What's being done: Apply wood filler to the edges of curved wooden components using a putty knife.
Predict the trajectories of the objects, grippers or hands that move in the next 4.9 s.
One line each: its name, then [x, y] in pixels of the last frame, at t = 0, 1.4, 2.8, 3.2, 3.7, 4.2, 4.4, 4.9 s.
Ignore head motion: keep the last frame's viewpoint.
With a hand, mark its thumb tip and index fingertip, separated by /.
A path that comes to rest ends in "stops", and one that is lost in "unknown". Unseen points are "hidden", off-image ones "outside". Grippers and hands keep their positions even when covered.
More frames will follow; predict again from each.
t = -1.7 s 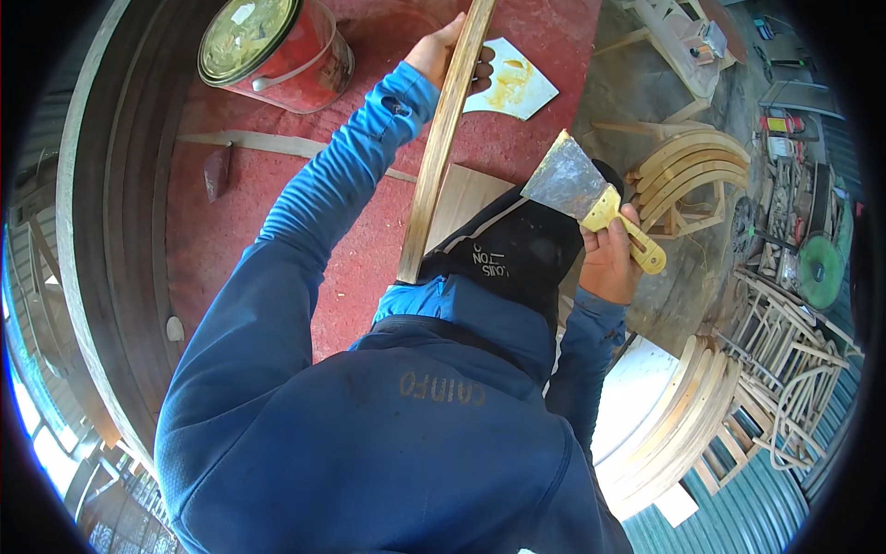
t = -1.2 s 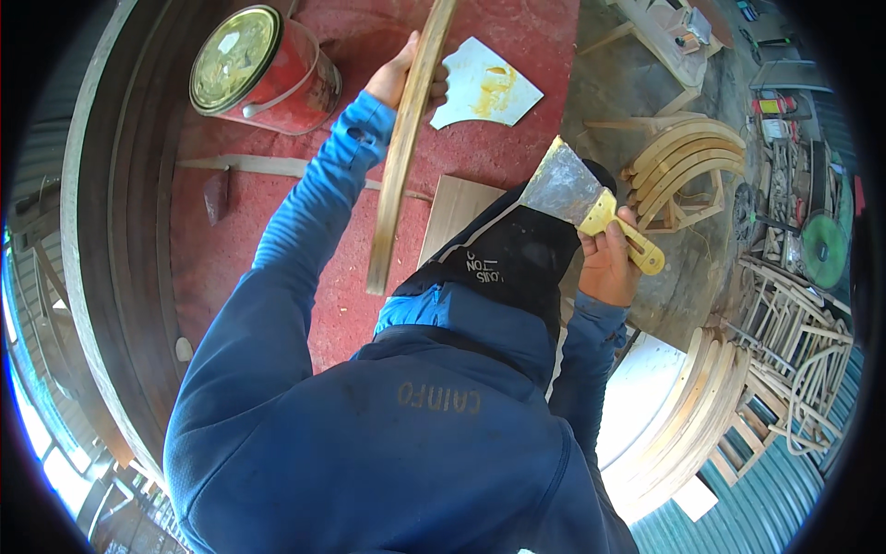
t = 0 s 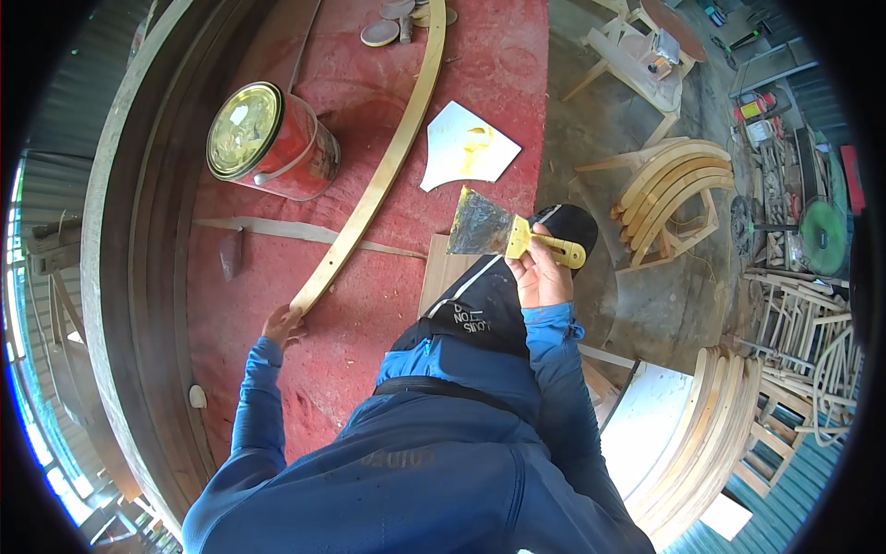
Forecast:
curved wooden strip: [397, 150] [386, 121] [378, 160] [380, 164] [381, 170] [367, 146] [380, 154] [400, 144]
yellow-handled putty knife: [515, 235] [561, 245] [456, 250] [417, 288] [423, 290] [494, 243] [501, 243] [495, 255]
left hand: [301, 309]/[298, 305] [244, 257]/[237, 253] [355, 295]/[333, 280] [368, 300]/[344, 282] [377, 300]/[352, 278] [364, 287]/[336, 258] [367, 296]/[344, 267] [370, 291]/[357, 269]
right hand: [537, 243]/[537, 227] [584, 254]/[580, 242] [483, 252]/[482, 229] [431, 298]/[424, 284] [444, 300]/[437, 287] [515, 252]/[520, 229] [523, 253]/[526, 232] [511, 266]/[514, 248]

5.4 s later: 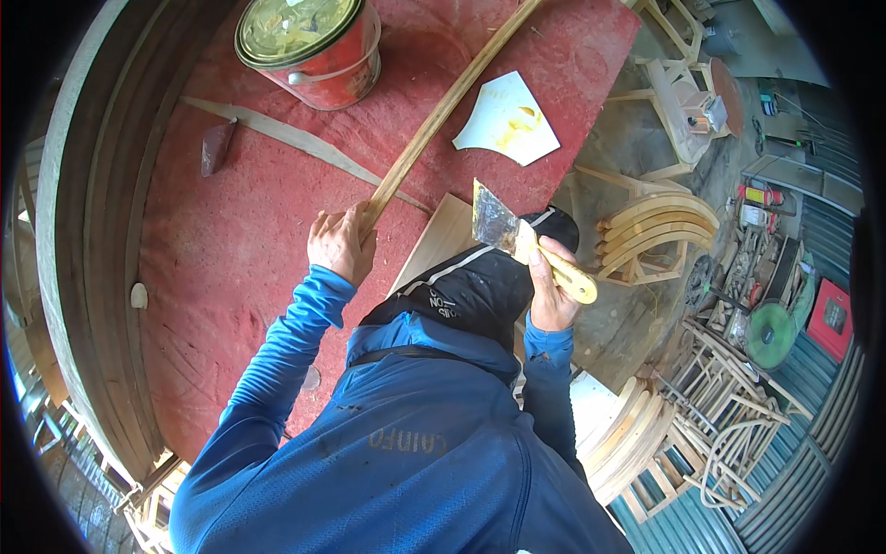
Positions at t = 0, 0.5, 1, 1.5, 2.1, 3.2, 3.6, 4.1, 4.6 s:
yellow-handled putty knife: [520, 242] [522, 235] [452, 227] [435, 252] [462, 188] [440, 236] [447, 227] [430, 224] [430, 238]
left hand: [371, 234]/[365, 204] [369, 256]/[361, 222] [378, 252]/[365, 219] [377, 249]/[365, 221] [369, 244]/[360, 220] [369, 242]/[360, 206] stops

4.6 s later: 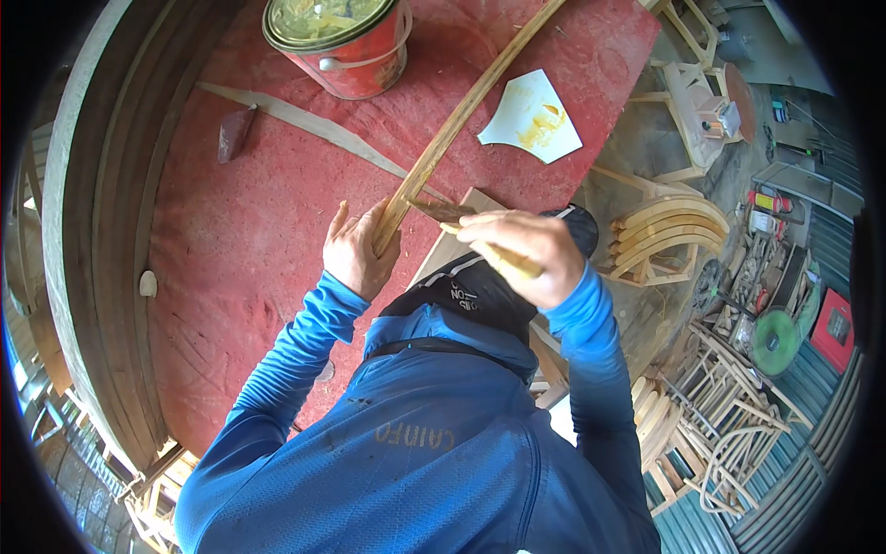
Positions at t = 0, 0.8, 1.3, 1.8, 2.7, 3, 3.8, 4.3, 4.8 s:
curved wooden strip: [479, 90] [476, 93] [475, 94] [477, 101] [473, 97] stops
yellow-handled putty knife: [464, 231] [466, 218] [473, 165] [458, 207] [447, 210] [472, 204] [499, 217] stops
right hand: [485, 244]/[472, 225] [489, 226]/[481, 209] [486, 185]/[477, 165] [475, 222]/[472, 206] [467, 222]/[460, 206] [493, 204]/[490, 189] [516, 227]/[517, 206] stops

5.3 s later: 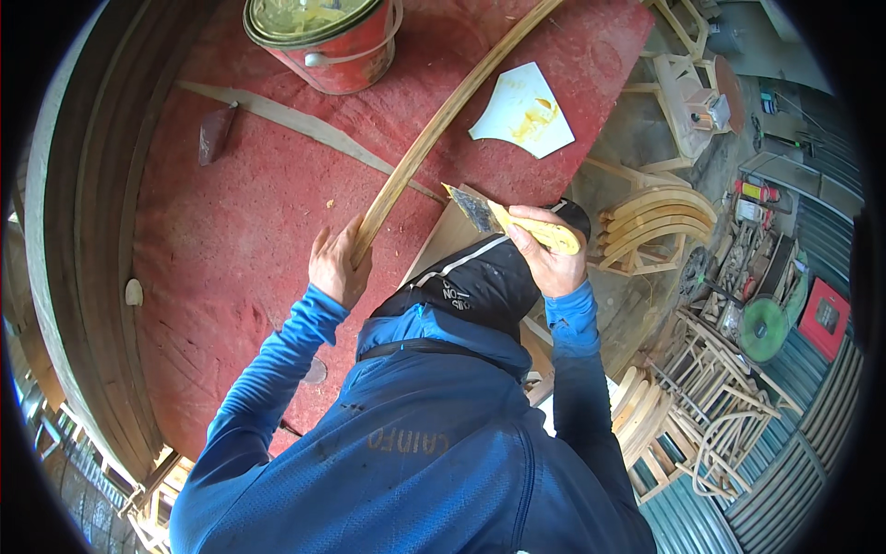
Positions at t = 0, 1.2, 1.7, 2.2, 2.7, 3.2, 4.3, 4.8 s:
curved wooden strip: [460, 97] [476, 75] [474, 50] hidden hidden outside [487, 63] [563, 70]
yellow-handled putty knife: [503, 219] [574, 202] [653, 271] [663, 299] [623, 359] [602, 255] [536, 115] [567, 306]
white filler palette board: [523, 112] [523, 112] [523, 112] [523, 112] [523, 112] [523, 112] [552, 94] [655, 303]
left hand: [365, 252]/[360, 220] [455, 132]/[444, 92] [483, 53]/[464, 43] unknown
right hand: [515, 229]/[516, 212] [580, 219]/[588, 209] [655, 281]/[663, 276] [660, 307]/[667, 303] [623, 363]/[631, 359] [610, 255]/[614, 245] [498, 132]/[495, 124] [577, 304]/[583, 297]

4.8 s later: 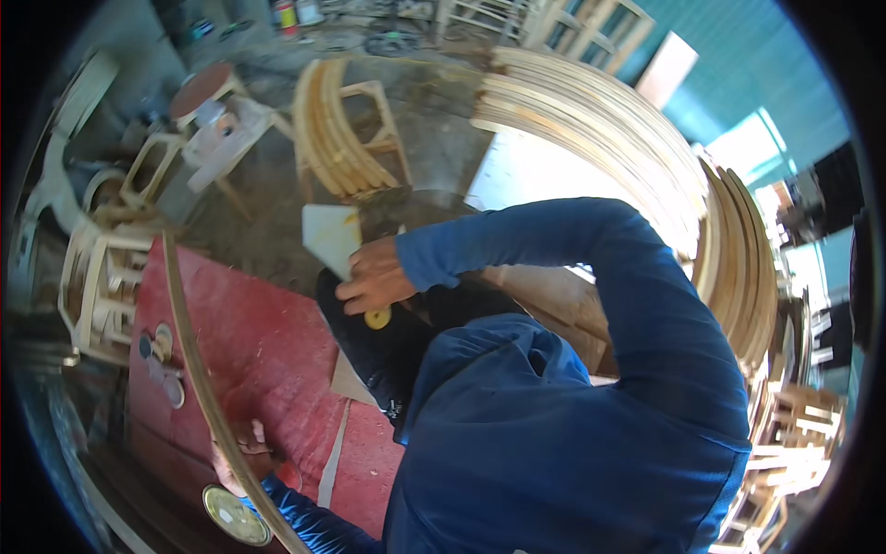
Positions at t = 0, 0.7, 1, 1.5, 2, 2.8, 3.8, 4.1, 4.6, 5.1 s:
curved wooden strip: [215, 418] [309, 265] [336, 265] [319, 274] [418, 136] [535, 148] [570, 205] [567, 208] [551, 195] [511, 193]
yellow-handled putty knife: [377, 313] [583, 268] [587, 271] [579, 263] [617, 287] [611, 312] [533, 311] [521, 307] [520, 271] [633, 280]
white filler palette board: [332, 235] [583, 235] [584, 238] [558, 222] stops
left hand: [212, 445]/[229, 436] [281, 271]/[318, 294] [308, 261]/[340, 284] [305, 274]/[328, 255] [413, 140]/[418, 115] [541, 146]/[550, 126] [557, 224]/[555, 190] [559, 228]/[560, 190] [463, 284]/[473, 312] [407, 251]/[429, 274]
right hand: [373, 300]/[363, 301] [557, 278]/[542, 270] [558, 275]/[548, 264] [549, 257]/[545, 240] [584, 289]/[588, 269] [591, 281]/[593, 273] [503, 315]/[532, 318] [500, 316]/[522, 309] [502, 277]/[516, 275] [644, 259]/[629, 262]

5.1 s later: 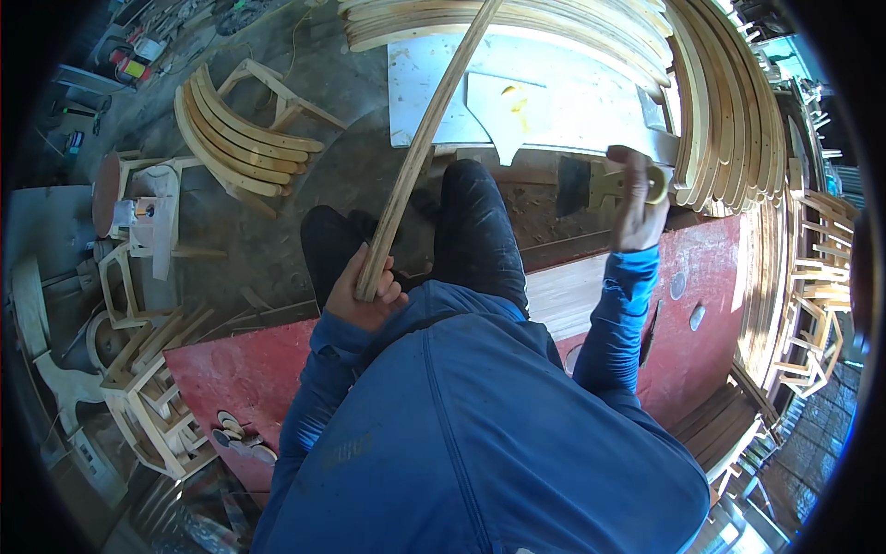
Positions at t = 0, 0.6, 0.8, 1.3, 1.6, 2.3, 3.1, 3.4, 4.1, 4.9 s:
curved wooden strip: [432, 118] [434, 121] [432, 125] [430, 122] [431, 115] [442, 97] [443, 90] [444, 91] [449, 86] [450, 83]
yellow-handled putty knife: [626, 183] [507, 155] [477, 151] [481, 154] [471, 159] [523, 143] [545, 114] [537, 103] [539, 75] [510, 92]
left hand: [357, 247]/[391, 261] [346, 274]/[381, 290] [348, 275]/[382, 292] [350, 275]/[384, 290] [346, 275]/[376, 288] stops
right hand: [633, 159]/[613, 152] [512, 180]/[512, 159] [490, 192]/[472, 167] [499, 191]/[482, 165] [495, 182]/[478, 161] [531, 175]/[528, 147] [548, 123]/[544, 111] [534, 109]/[529, 98] [548, 88]/[547, 74] [519, 106]/[506, 91]

